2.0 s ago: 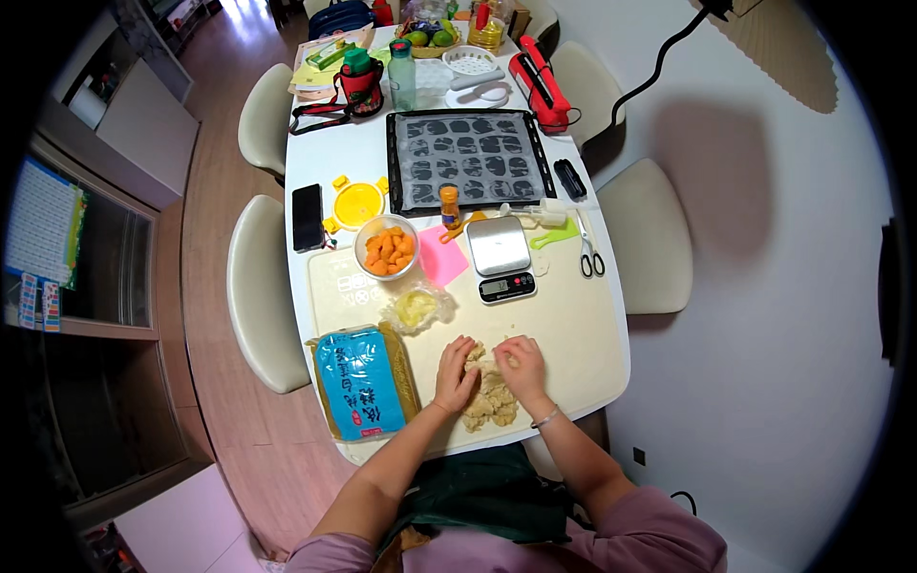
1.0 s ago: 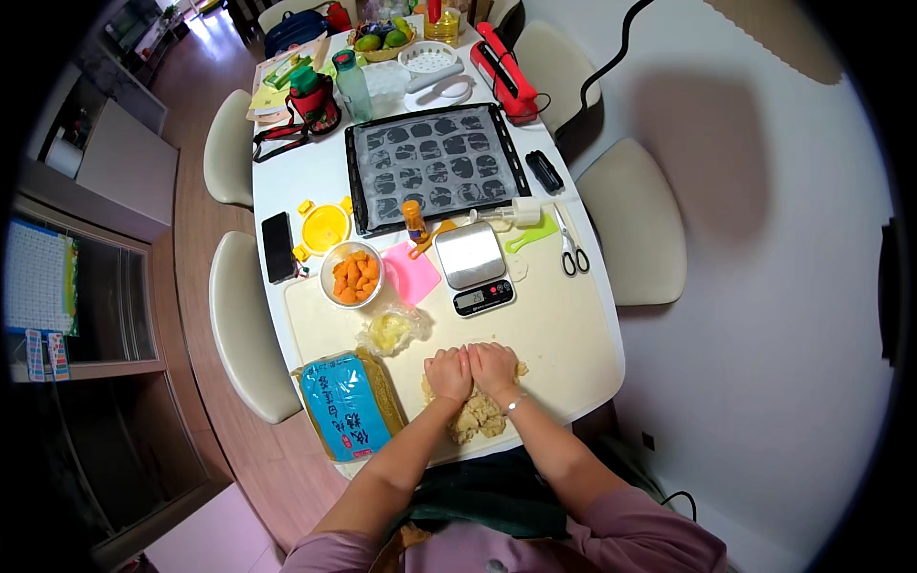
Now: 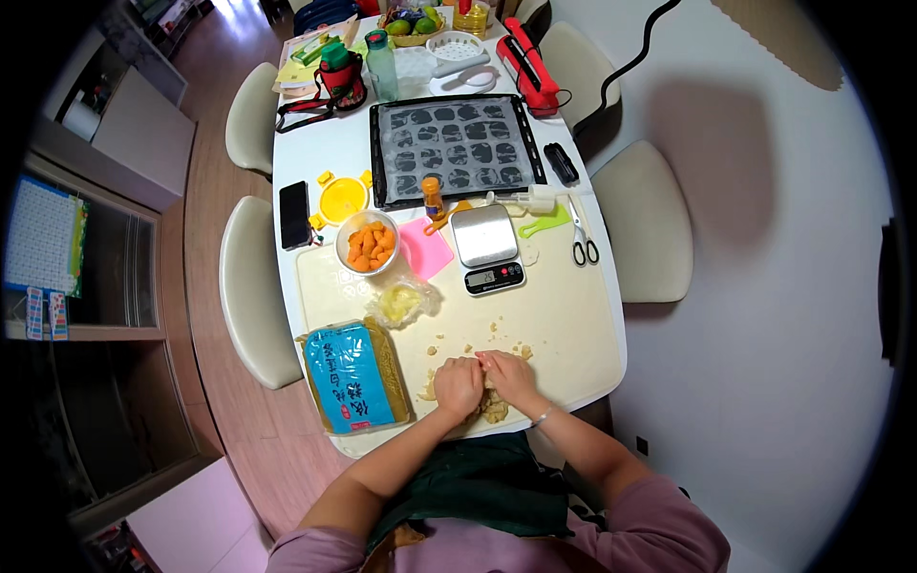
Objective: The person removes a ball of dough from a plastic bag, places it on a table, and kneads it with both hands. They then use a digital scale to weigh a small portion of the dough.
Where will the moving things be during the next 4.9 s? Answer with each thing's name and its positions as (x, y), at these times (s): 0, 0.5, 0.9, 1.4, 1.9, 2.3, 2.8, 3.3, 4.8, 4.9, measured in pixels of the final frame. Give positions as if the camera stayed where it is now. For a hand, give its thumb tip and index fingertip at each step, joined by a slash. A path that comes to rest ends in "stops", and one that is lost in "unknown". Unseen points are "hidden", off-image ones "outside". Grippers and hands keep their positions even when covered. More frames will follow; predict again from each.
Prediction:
pale yellow dough: (484, 397) (478, 392) (479, 385) (479, 377) (481, 376) (488, 379) (478, 394) (471, 390) stops
left hand: (476, 362)/(474, 372) (470, 350)/(471, 362) (470, 335)/(470, 345) (438, 346)/(415, 319) (474, 354)/(471, 346) (476, 336)/(480, 321) (457, 334)/(467, 345) (465, 342)/(461, 346) (464, 347)/(466, 353) (464, 347)/(466, 352)
right hand: (483, 364)/(483, 362) (477, 350)/(480, 358) (476, 332)/(482, 343) (527, 336)/(539, 311) (498, 339)/(494, 335) (498, 339)/(492, 330) (471, 334)/(466, 332) (466, 345)/(468, 352) (472, 340)/(473, 349) (472, 339)/(473, 349)

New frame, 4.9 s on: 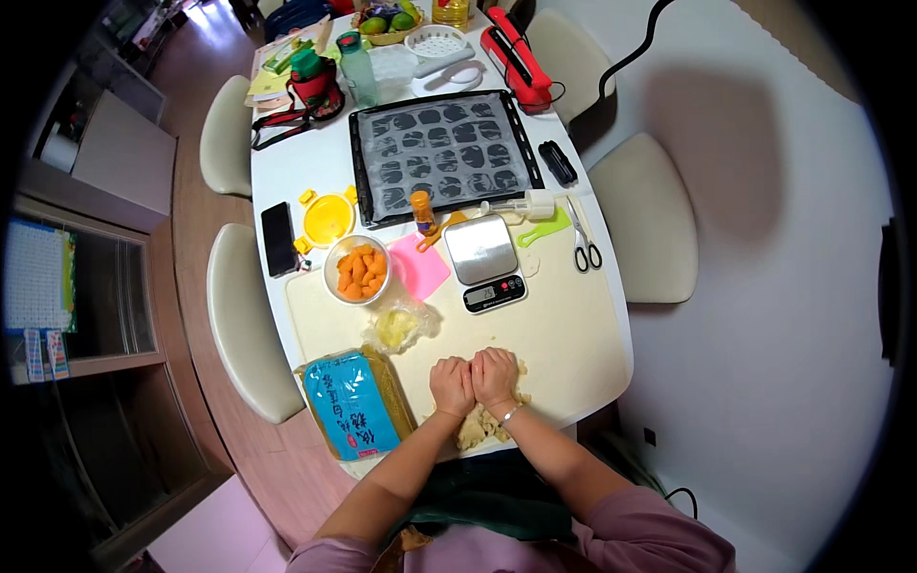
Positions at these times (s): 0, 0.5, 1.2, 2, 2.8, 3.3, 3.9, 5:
pale yellow dough: (479, 407) (478, 402) (480, 406) (477, 409) (477, 390) (473, 378) (472, 388) (473, 397)
left hand: (467, 364)/(469, 368) (470, 355)/(467, 358) (472, 348)/(463, 355) (463, 358)/(463, 365) (484, 449)/(489, 412) (487, 423)/(491, 396) (454, 348)/(457, 342) (462, 352)/(462, 358)
right hand: (475, 356)/(477, 365) (473, 341)/(476, 351) (482, 381)/(478, 360) (471, 349)/(475, 362) (492, 439)/(503, 396) (490, 403)/(493, 381) (476, 389)/(473, 360) (469, 350)/(474, 353)

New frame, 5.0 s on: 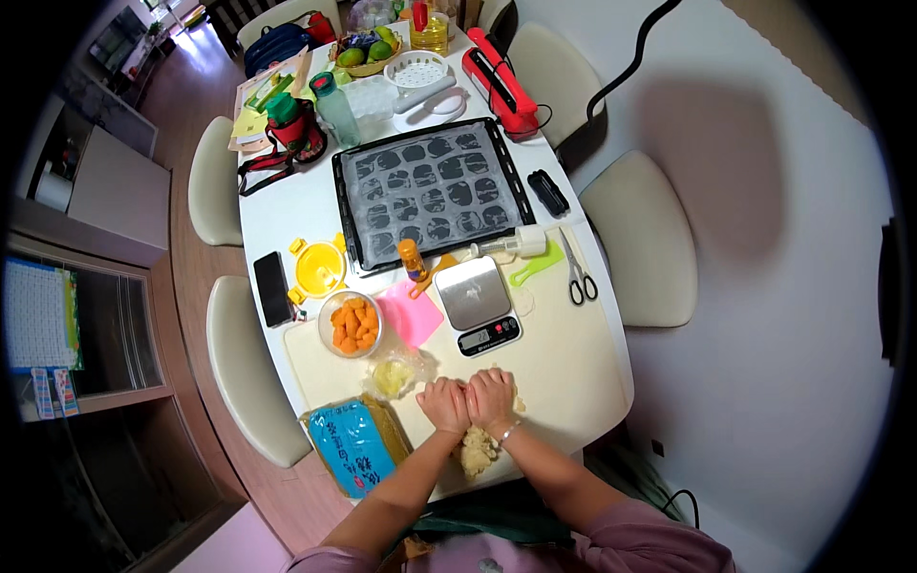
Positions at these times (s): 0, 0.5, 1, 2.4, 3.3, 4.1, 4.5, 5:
pale yellow dough: (474, 433) (479, 426) (488, 427) (471, 442) (482, 448) (479, 451) (480, 452) (484, 441)
left hand: (461, 389)/(462, 393) (465, 395)/(468, 394) (476, 386)/(485, 399) (459, 376)/(460, 395) (467, 407)/(469, 414) (476, 406)/(472, 409) (471, 412)/(472, 418) (479, 386)/(477, 398)
right hand: (467, 387)/(473, 390) (472, 373)/(483, 381) (483, 379)/(489, 391) (473, 417)/(472, 413) (475, 409)/(480, 414) (474, 411)/(481, 414) (476, 418)/(481, 420) (485, 390)/(491, 396)

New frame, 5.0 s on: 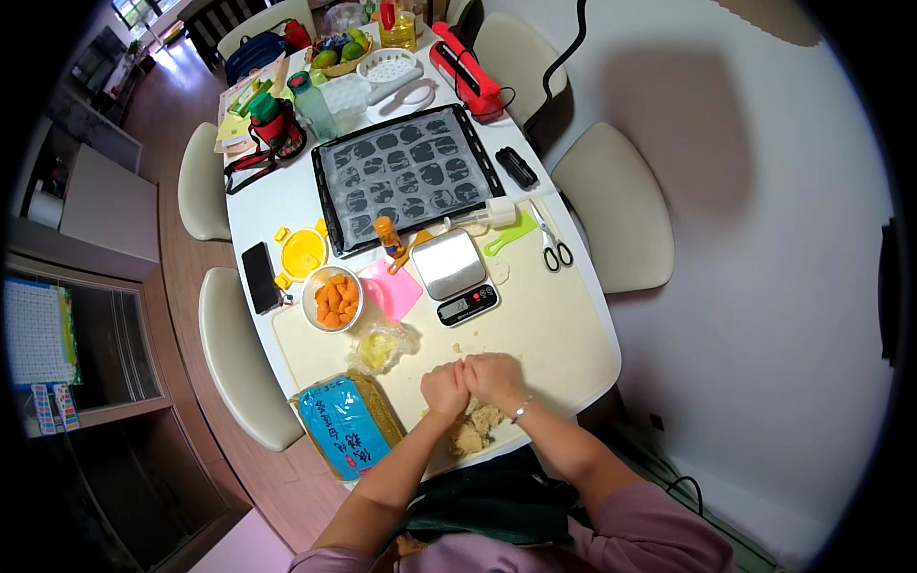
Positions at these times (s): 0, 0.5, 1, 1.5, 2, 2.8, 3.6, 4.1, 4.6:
pale yellow dough: (474, 415) (496, 403) (473, 407) (478, 382) (470, 403) (470, 413) (466, 401) (462, 408) (470, 414)
left hand: (465, 361)/(465, 374) (502, 357)/(500, 355) (462, 350)/(459, 351) (461, 338)/(457, 341) (456, 349)/(451, 351) (454, 368)/(455, 376) (433, 390)/(410, 371) (439, 360)/(427, 332) (446, 360)/(448, 356)
right hand: (471, 363)/(477, 370) (508, 359)/(512, 361) (473, 352)/(478, 356) (479, 323)/(484, 329) (466, 353)/(472, 352) (459, 360)/(466, 370) (475, 361)/(468, 347) (467, 375)/(472, 372) (465, 382)/(463, 379)

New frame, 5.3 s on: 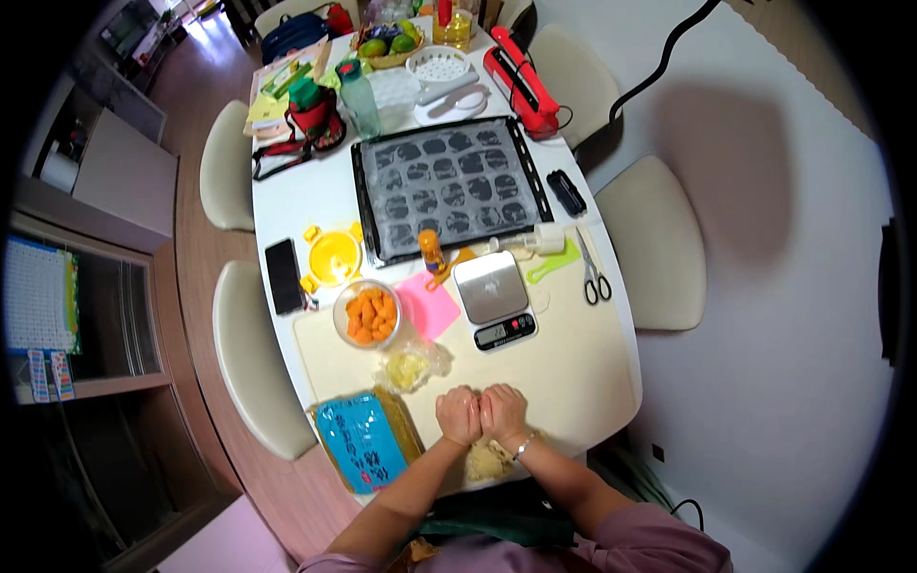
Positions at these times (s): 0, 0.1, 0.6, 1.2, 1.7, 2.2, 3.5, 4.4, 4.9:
pale yellow dough: (486, 443) (484, 443) (485, 443) (491, 453) (488, 449) (486, 439) (491, 441) (496, 429) (493, 422)
left hand: (479, 403)/(476, 402) (478, 399)/(474, 399) (465, 390)/(463, 383) (480, 407)/(478, 394) (479, 418)/(476, 413) (472, 392)/(470, 392) (480, 406)/(479, 405) (492, 376)/(490, 375) (484, 378)/(478, 380)
right hand: (481, 400)/(485, 403) (479, 395)/(483, 399) (479, 403)/(484, 403) (487, 400)/(490, 400) (479, 409)/(479, 409) (472, 387)/(477, 392) (487, 394)/(493, 400) (503, 364)/(505, 370) (492, 416)/(492, 384)

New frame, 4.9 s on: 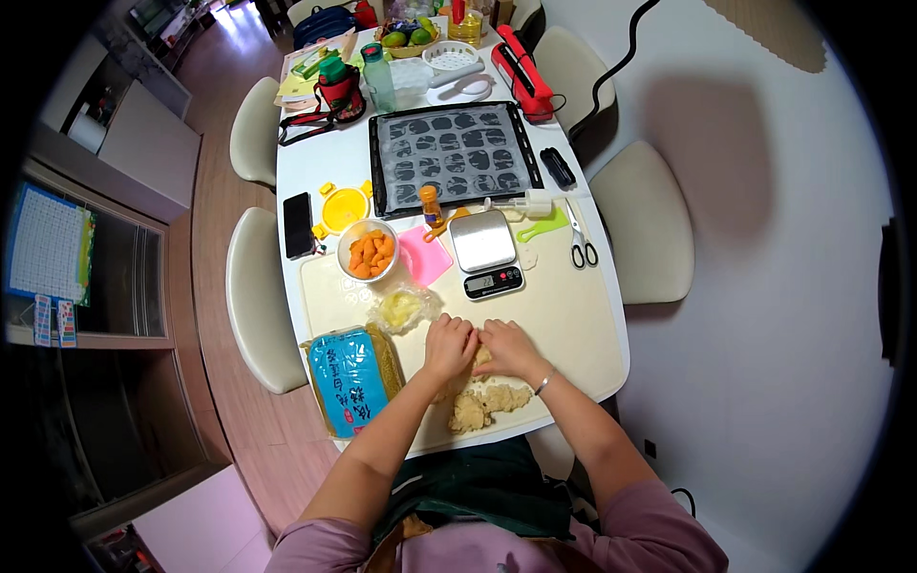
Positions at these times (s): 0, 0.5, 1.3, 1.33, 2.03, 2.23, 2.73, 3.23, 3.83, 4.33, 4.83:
pale yellow dough: (479, 378) (475, 404) (477, 388) (479, 385) (477, 371) (461, 370) (471, 380) (477, 374) (472, 358) (500, 362) (471, 388)
left hand: (472, 333)/(466, 335) (473, 366)/(469, 369) (470, 340)/(466, 345) (470, 337)/(465, 340) (470, 405)/(464, 380) (470, 404)/(455, 371) (473, 327)/(462, 323) (460, 338)/(464, 337) (464, 377)/(452, 340) (493, 383)/(474, 353) (475, 379)/(461, 361)
right hand: (478, 372)/(480, 341) (476, 373)/(483, 357) (476, 341)/(481, 345) (474, 339)/(481, 340) (490, 393)/(495, 372) (470, 371)/(476, 350) (462, 345)/(463, 352) (457, 347)/(459, 350) (484, 327)/(493, 326) (520, 313)/(529, 339) (452, 342)/(471, 343)

